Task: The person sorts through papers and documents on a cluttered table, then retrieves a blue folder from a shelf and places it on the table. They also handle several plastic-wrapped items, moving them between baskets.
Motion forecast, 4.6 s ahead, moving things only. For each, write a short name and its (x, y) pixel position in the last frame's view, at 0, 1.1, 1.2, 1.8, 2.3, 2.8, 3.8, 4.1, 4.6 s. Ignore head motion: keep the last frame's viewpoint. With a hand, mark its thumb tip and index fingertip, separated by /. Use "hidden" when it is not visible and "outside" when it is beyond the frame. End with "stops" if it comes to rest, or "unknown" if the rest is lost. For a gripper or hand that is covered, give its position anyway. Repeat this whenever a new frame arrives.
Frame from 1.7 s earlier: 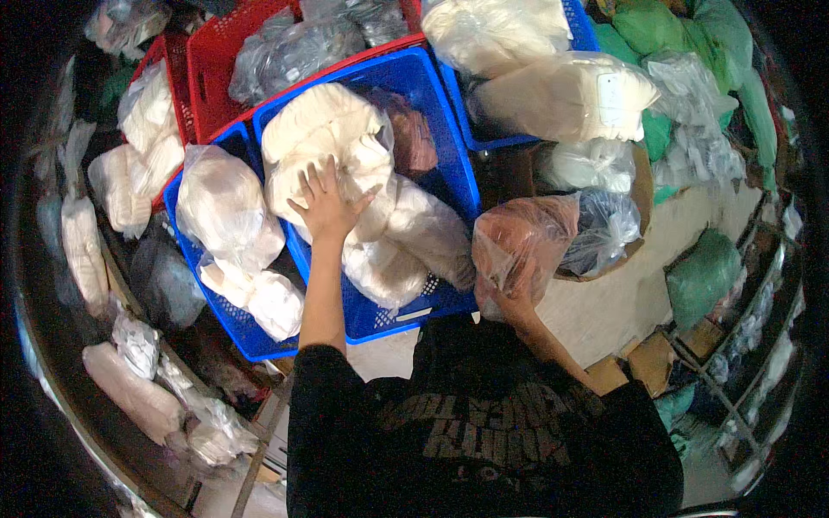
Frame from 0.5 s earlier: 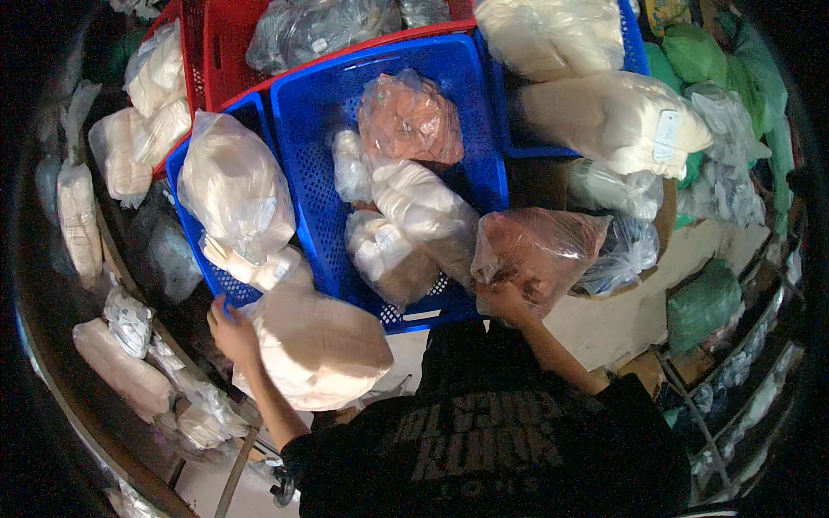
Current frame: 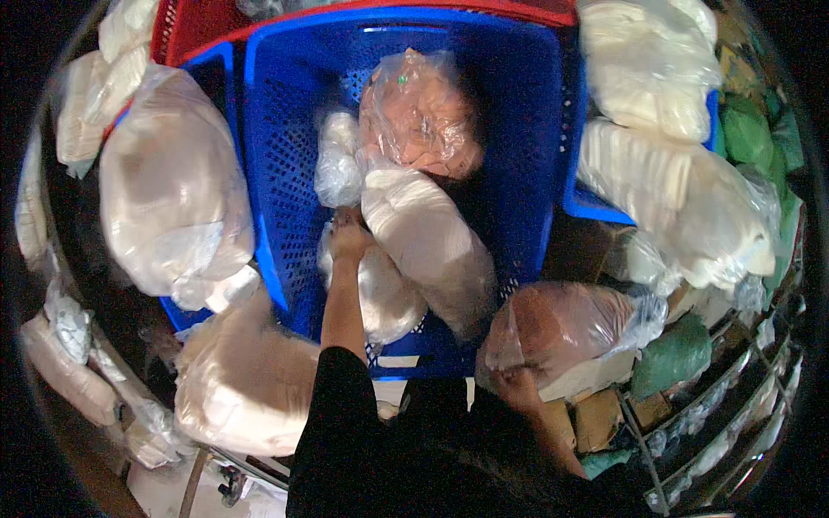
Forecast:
oblong clear bag of orange pieces: (554, 332) (555, 343) (554, 342) (534, 339) (530, 335) (519, 355) (482, 301) (487, 268) (514, 231)
round clear bag of orange pieces: (420, 117) (435, 122) (434, 114) (434, 130) (442, 128) (441, 124) (434, 145) (433, 227) outside
left hand: (364, 229)/(350, 210) (435, 84)/(421, 50) (449, 91)/(431, 69) (426, 190)/(411, 194) (424, 173)/(407, 176) (435, 76)/(419, 68) (411, 194)/(390, 188) (386, 338)/(365, 336) outside
right hand: (490, 376)/(496, 383) (486, 383)/(487, 369) (486, 383)/(486, 373) (475, 383)/(482, 391) (474, 380)/(482, 389) (471, 392)/(474, 384) (460, 368)/(463, 373) (459, 348)/(461, 349) (469, 308)/(467, 309)

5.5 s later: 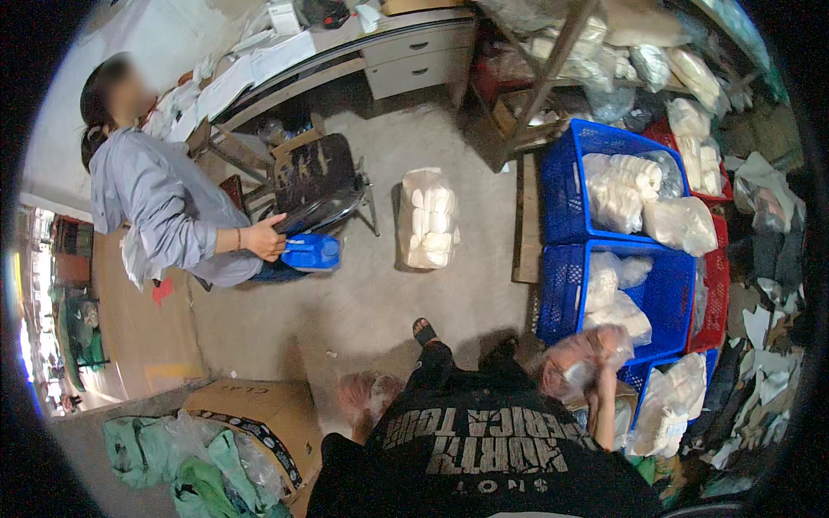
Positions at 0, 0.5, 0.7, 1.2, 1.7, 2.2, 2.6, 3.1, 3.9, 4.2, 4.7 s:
large plastic bag of cream-white pads: (427, 218) (427, 218) (427, 218) (427, 218) (430, 213) (438, 211) (490, 204) (625, 251) hidden hidden hidden
oblong clear bag of orange pieces: (583, 360) (440, 286) (391, 308) (376, 283) (376, 283) (376, 283) (376, 283) (376, 283) hidden hidden hidden
round clear bag of orange pieces: (368, 396) (385, 400) (381, 395) (365, 346) (364, 355) (361, 350) stops
worn black chair: (317, 181) (317, 181) (317, 181) (317, 181) (317, 181) (317, 181) (317, 181) (317, 181) (294, 202) (304, 187) (335, 167)
left hand: (364, 386)/(367, 387) (349, 391)/(363, 383) (343, 383)/(358, 373) (347, 344)/(359, 340) (343, 341)/(342, 343) (375, 330)/(370, 325) (405, 354)/(409, 356) (396, 292)/(393, 286) (330, 205)/(323, 198) (337, 181)/(338, 183) (396, 147)/(387, 145)
right hand: (599, 355)/(593, 354) (435, 309)/(443, 307) (383, 318)/(397, 314) (431, 273)/(437, 267) (449, 239)/(453, 240) (445, 237)/(453, 239) (507, 233)/(514, 239) (660, 275)/(666, 273) (447, 119)/(452, 123) (397, 75)/(402, 77) (333, 34)/(332, 36)

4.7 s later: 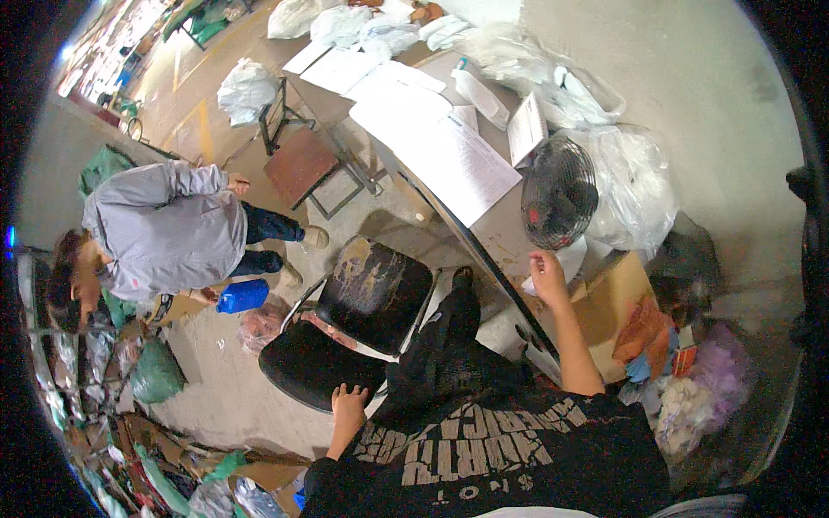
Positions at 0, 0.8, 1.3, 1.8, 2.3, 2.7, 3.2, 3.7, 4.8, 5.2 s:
worn black chair: (350, 324) (346, 242) hidden hidden hidden hidden hidden hidden hidden hidden
left hand: (357, 404)/(366, 388) (352, 260)/(352, 255) (341, 262)/(342, 262) (391, 213)/(393, 209) (370, 192)/(375, 192) (325, 146)/(330, 146) (416, 211)/(412, 184) (416, 212)/(415, 184) (413, 176)/(428, 168) (410, 178)/(424, 170)
right hand: (529, 260)/(529, 255) (479, 316)/(479, 321) (420, 364)/(420, 365) (437, 238)/(443, 247) (435, 242)/(445, 248) (433, 246)/(445, 250) (413, 231)/(428, 224) (444, 207)/(477, 209) (470, 229)/(472, 220) (471, 238)/(482, 228)

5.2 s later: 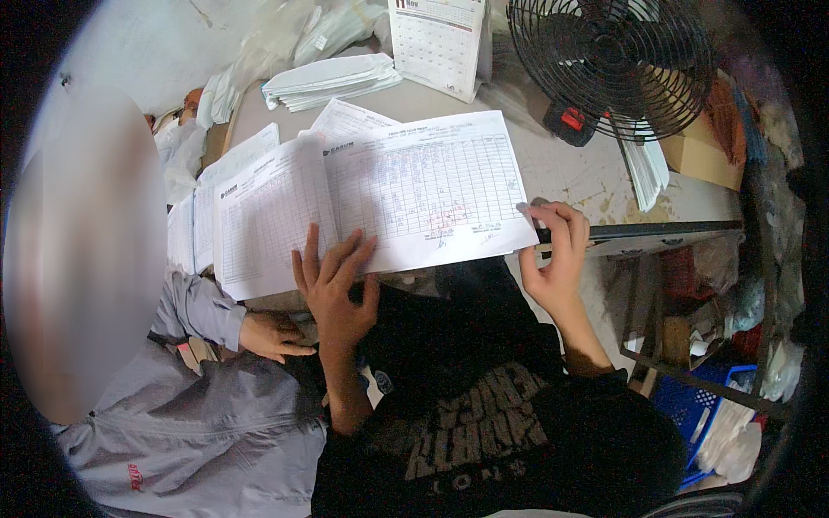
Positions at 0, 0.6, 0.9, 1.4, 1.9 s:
right hand: (530, 240)/(531, 212) (535, 243)/(537, 231) (536, 241)/(537, 228) (540, 252)/(537, 227) (540, 258)/(537, 215)

